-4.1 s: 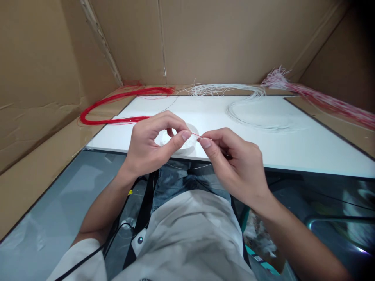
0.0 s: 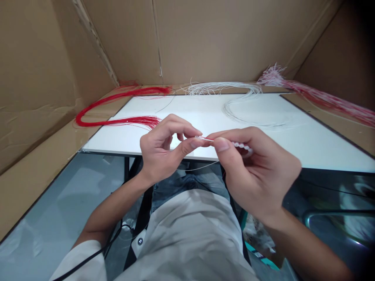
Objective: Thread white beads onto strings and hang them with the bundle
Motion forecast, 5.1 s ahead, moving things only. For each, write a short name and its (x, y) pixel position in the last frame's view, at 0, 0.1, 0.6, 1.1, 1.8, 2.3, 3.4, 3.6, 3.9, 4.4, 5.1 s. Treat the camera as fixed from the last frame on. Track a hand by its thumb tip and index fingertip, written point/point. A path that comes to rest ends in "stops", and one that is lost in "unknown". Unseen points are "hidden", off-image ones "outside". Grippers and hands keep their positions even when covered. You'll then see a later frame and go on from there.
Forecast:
red and white beaded string pair: (233, 144) (233, 144) (233, 156) (236, 162) (237, 164) (237, 164) stops
small white bead: (198, 138) (198, 138) (195, 145) (197, 147) (198, 148) (197, 148) (196, 148) (197, 149) (195, 149) (197, 150) (198, 151)
left hand: (213, 155)/(203, 138) (214, 160)/(203, 139) (211, 151)/(196, 146) (210, 152)/(199, 149) (215, 156)/(201, 150) (207, 155)/(202, 149) (207, 154)/(204, 147) (208, 157)/(206, 151) (209, 155)/(203, 149) (213, 166)/(200, 150) (214, 171)/(201, 153)
right hand: (214, 138)/(210, 149) (214, 139)/(209, 150) (210, 151)/(205, 156) (208, 159)/(201, 163) (212, 160)/(201, 168) (210, 157)/(205, 159) (207, 161)/(204, 164) (207, 161)/(207, 167) (209, 162)/(203, 166) (211, 163)/(205, 169) (210, 162)/(199, 169)

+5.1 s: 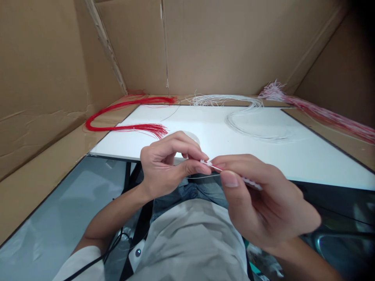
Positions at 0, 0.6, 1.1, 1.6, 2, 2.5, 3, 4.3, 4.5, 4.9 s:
red and white beaded string pair: (241, 179) (242, 179) (243, 177) (239, 174) (238, 168) (230, 163) (205, 155) (216, 139) (248, 146) (251, 139)
left hand: (222, 181)/(209, 164) (223, 180)/(213, 167) (223, 182)/(212, 167) (224, 181)/(214, 169) (211, 167)/(211, 158) (210, 160)/(203, 158) (196, 153)/(191, 155) (175, 138)/(179, 110) (230, 174)/(226, 156) (234, 165)/(215, 176)
right hand: (218, 173)/(208, 179) (184, 183)/(191, 169) (217, 174)/(215, 176) (216, 172)/(214, 177) (213, 166)/(211, 169) (205, 159)/(206, 159) (201, 157)/(195, 159) (216, 140)/(212, 159) (249, 120)/(242, 138) (258, 116)/(248, 130)

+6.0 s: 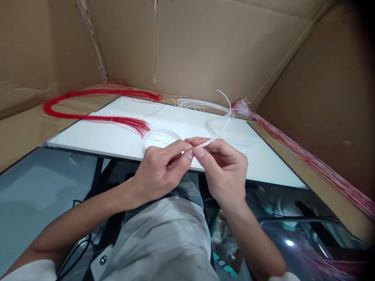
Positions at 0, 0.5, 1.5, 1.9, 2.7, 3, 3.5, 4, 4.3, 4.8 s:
red and white beaded string pair: (206, 143) (209, 142) (210, 143) (213, 143) (214, 144) (213, 145) (214, 145) (217, 143) (225, 149) (190, 153)
left hand: (192, 153)/(195, 157) (192, 153)/(195, 154) (192, 151)/(195, 155) (192, 151)/(194, 156) (192, 151)/(196, 156) (191, 150)/(195, 157) (192, 151)/(194, 159) (196, 154)/(197, 160) (199, 162)/(196, 172) (195, 147)/(191, 151)
right hand: (191, 148)/(196, 147) (198, 146)/(196, 146) (213, 138)/(202, 146) (220, 137)/(206, 146) (221, 137)/(205, 144) (221, 139)/(205, 143) (220, 139)/(207, 142) (250, 135)/(230, 122) (243, 138)/(226, 138) (191, 161)/(185, 163)

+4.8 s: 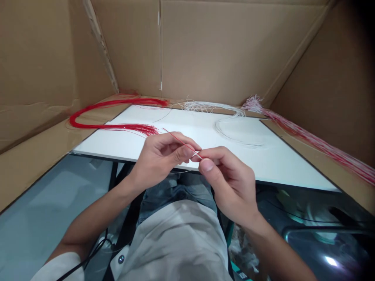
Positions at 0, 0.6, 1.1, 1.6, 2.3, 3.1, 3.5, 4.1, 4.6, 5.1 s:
red and white beaded string pair: (197, 155) (202, 160) (201, 160) (202, 163) (208, 164) (204, 169) (232, 146) (190, 139) (201, 145) (201, 146)
left hand: (201, 149)/(198, 153) (212, 167)/(208, 154) (211, 166)/(206, 159) (210, 165)/(201, 168) (210, 161)/(205, 163) (198, 157)/(196, 170) (222, 176)/(209, 174) (220, 161)/(204, 178) (187, 151)/(182, 118) (184, 156)/(190, 156)
right hand: (198, 162)/(192, 164) (199, 159)/(196, 159) (199, 158)/(198, 162) (193, 162)/(195, 165) (195, 161)/(196, 164) (191, 172)/(201, 176) (230, 137)/(233, 152) (195, 149)/(194, 156) (223, 142)/(223, 150) (229, 142)/(226, 147)

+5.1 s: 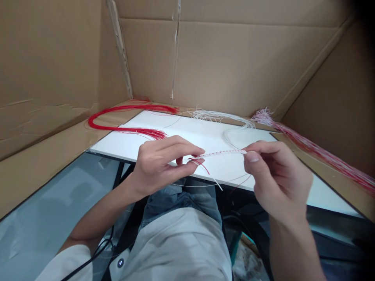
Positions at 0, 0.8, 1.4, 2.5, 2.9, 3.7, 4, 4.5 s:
red and white beaded string pair: (218, 153) (216, 154) (209, 157) (206, 159) (204, 157) (200, 157) (199, 160) (198, 159)
left hand: (201, 161)/(208, 162) (197, 156)/(206, 166) (201, 157)/(201, 159) (201, 157)/(203, 163) (193, 154)/(197, 161) (193, 159)/(197, 157) (199, 159)/(202, 159) (197, 157)/(199, 158)
right hand: (245, 152)/(242, 156) (245, 154)/(241, 158) (233, 157)/(229, 159) (225, 160)/(222, 164) (228, 157)/(225, 161) (221, 159)/(217, 163) (216, 161)/(212, 165) (215, 160)/(212, 165)

